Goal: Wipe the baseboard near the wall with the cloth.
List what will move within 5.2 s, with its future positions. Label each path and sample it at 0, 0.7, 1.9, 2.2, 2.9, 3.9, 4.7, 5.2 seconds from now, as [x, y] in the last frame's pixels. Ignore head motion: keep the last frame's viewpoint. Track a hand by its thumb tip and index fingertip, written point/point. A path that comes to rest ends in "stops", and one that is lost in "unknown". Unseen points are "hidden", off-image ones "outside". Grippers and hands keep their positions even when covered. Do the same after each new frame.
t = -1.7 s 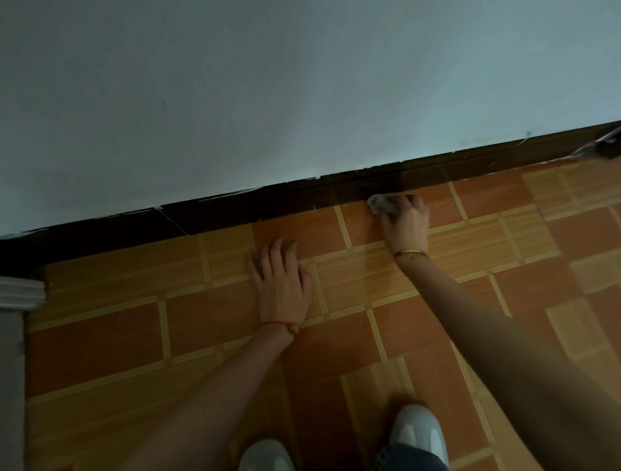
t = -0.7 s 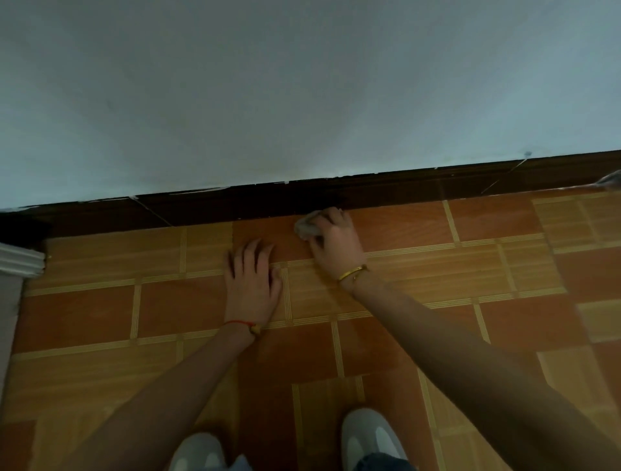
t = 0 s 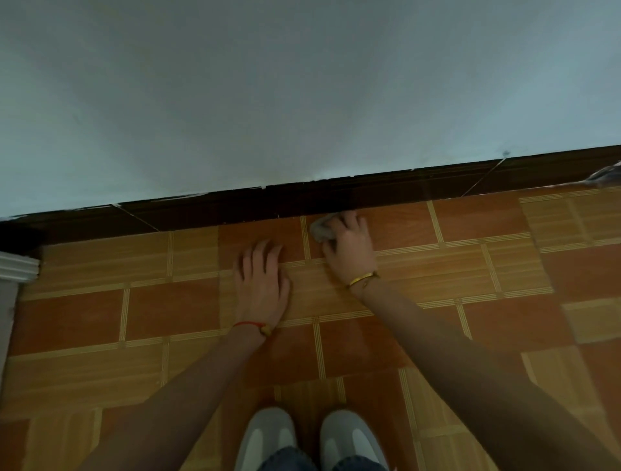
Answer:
crumpled gray cloth: [324, 227] [312, 206] [289, 204] [382, 195] [365, 206] [313, 202] [366, 214] [320, 224]
right hand: [330, 240]/[331, 223] [306, 210]/[318, 199] [284, 205]/[293, 199] [378, 193]/[391, 188] [364, 208]/[375, 202] [313, 206]/[318, 195] [375, 225]/[377, 209] [327, 231]/[327, 216]

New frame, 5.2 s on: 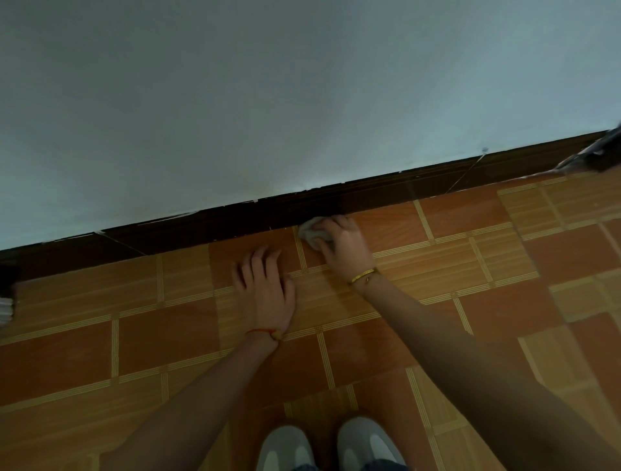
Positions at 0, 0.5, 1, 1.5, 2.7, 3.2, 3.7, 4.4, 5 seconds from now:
crumpled gray cloth: [313, 232] [372, 220] [423, 208] [366, 222] [404, 211] [409, 192] [458, 182] [473, 175] [446, 192]
left hand: [283, 275]/[275, 254] [321, 267]/[315, 242] [334, 262]/[329, 239] stops
right hand: [321, 239]/[320, 223] [380, 224]/[379, 213] [428, 213]/[433, 202] [373, 227]/[371, 215] [406, 209]/[409, 202] [410, 183]/[422, 178] [462, 178]/[473, 172] [476, 173]/[492, 163] [448, 198]/[459, 184]

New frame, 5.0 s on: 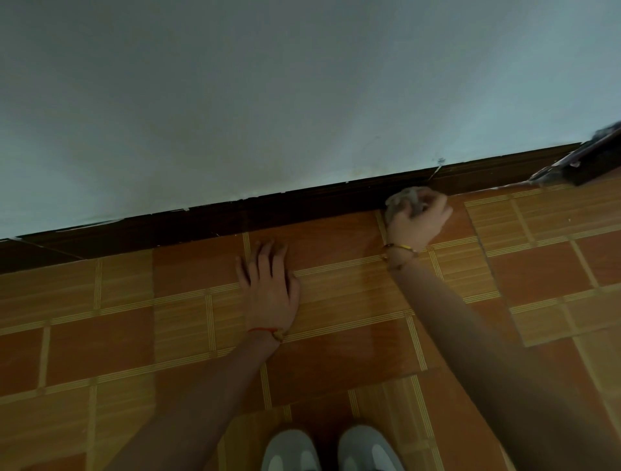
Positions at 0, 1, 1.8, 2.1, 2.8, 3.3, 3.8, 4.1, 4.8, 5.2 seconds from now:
crumpled gray cloth: [404, 203] [362, 201] [344, 226] [362, 222] [394, 221] [395, 221] [422, 212] [409, 218] [419, 222] [485, 205]
left hand: [288, 271]/[281, 249] [288, 271]/[281, 249] [289, 272]/[281, 249] [300, 272]/[295, 246] [341, 262]/[337, 239] [353, 261]/[346, 239] [353, 261]/[347, 239] [355, 262]/[346, 240] [376, 264]/[368, 242] [383, 254]/[373, 233]
right hand: [406, 209]/[418, 195] [359, 200]/[376, 185] [349, 239]/[349, 220] [375, 230]/[370, 215] [405, 232]/[401, 216] [408, 235]/[400, 216] [436, 226]/[430, 207] [426, 228]/[417, 211] [434, 238]/[424, 222] [496, 218]/[496, 201]

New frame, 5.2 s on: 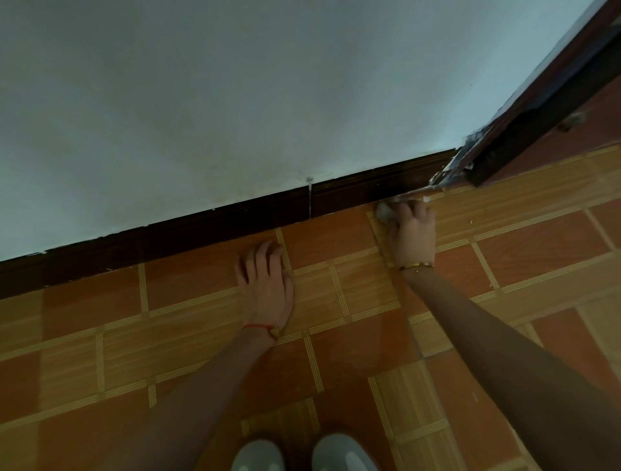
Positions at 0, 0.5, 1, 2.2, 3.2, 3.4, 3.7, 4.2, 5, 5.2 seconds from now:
crumpled gray cloth: [386, 212] [398, 204] [342, 225] [338, 202] [412, 180] [424, 173] [372, 192] [388, 199] [345, 219] [389, 206]
right hand: [397, 224]/[396, 207] [408, 212]/[406, 196] [355, 241]/[346, 225] [332, 204]/[347, 192] [413, 179]/[426, 167] [422, 173]/[437, 161] [370, 189]/[381, 179] [389, 200]/[398, 188] [357, 228]/[352, 214] [401, 216]/[397, 198]

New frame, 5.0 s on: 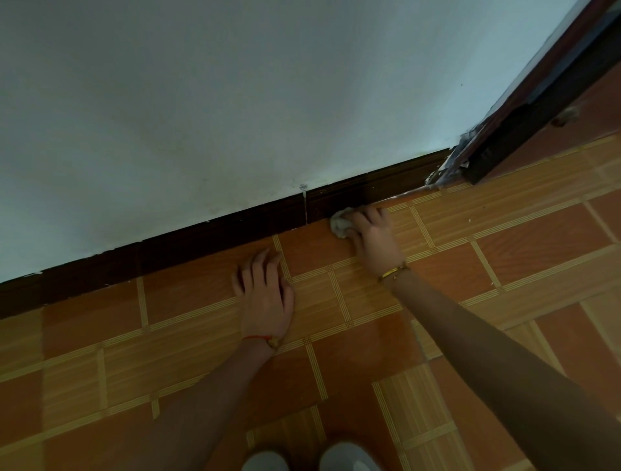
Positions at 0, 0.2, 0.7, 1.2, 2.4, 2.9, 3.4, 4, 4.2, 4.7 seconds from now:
crumpled gray cloth: [343, 222] [386, 208] [258, 255] [340, 222] [334, 204] [266, 227] [276, 219] [259, 226] [265, 229] [258, 234]
left hand: [282, 279]/[277, 258] [282, 280]/[277, 258] [240, 295]/[232, 273] [230, 299]/[220, 275] stops
right hand: [355, 231]/[349, 218] [399, 218]/[394, 199] [276, 265]/[263, 252] [351, 234]/[347, 214] [332, 206]/[341, 193] [270, 238]/[269, 219] [279, 232]/[277, 209] [268, 239]/[263, 219] [275, 241]/[269, 223] [265, 245]/[262, 227]

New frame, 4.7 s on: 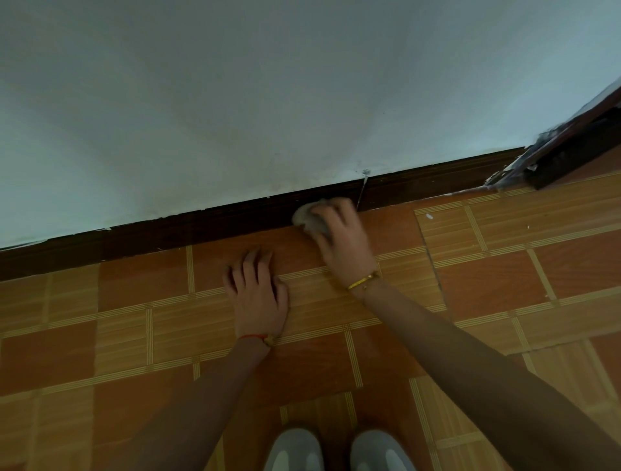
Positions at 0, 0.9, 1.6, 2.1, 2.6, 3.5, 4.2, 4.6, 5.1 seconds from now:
crumpled gray cloth: [310, 218] [334, 226] [284, 223] [320, 207] [417, 190] [385, 199] [391, 203] [375, 216] [387, 220]
left hand: [275, 279]/[266, 256] [275, 279]/[267, 256] [276, 278]/[267, 255] [275, 279]/[267, 254] [274, 279]/[266, 255] [342, 259]/[331, 235] stops
right hand: [316, 229]/[316, 211] [348, 239]/[337, 221] [286, 228]/[291, 211] [316, 208]/[329, 195] [412, 189]/[429, 179] [387, 199]/[397, 185] [389, 206]/[398, 189] [385, 229]/[381, 213] [399, 233]/[392, 215]

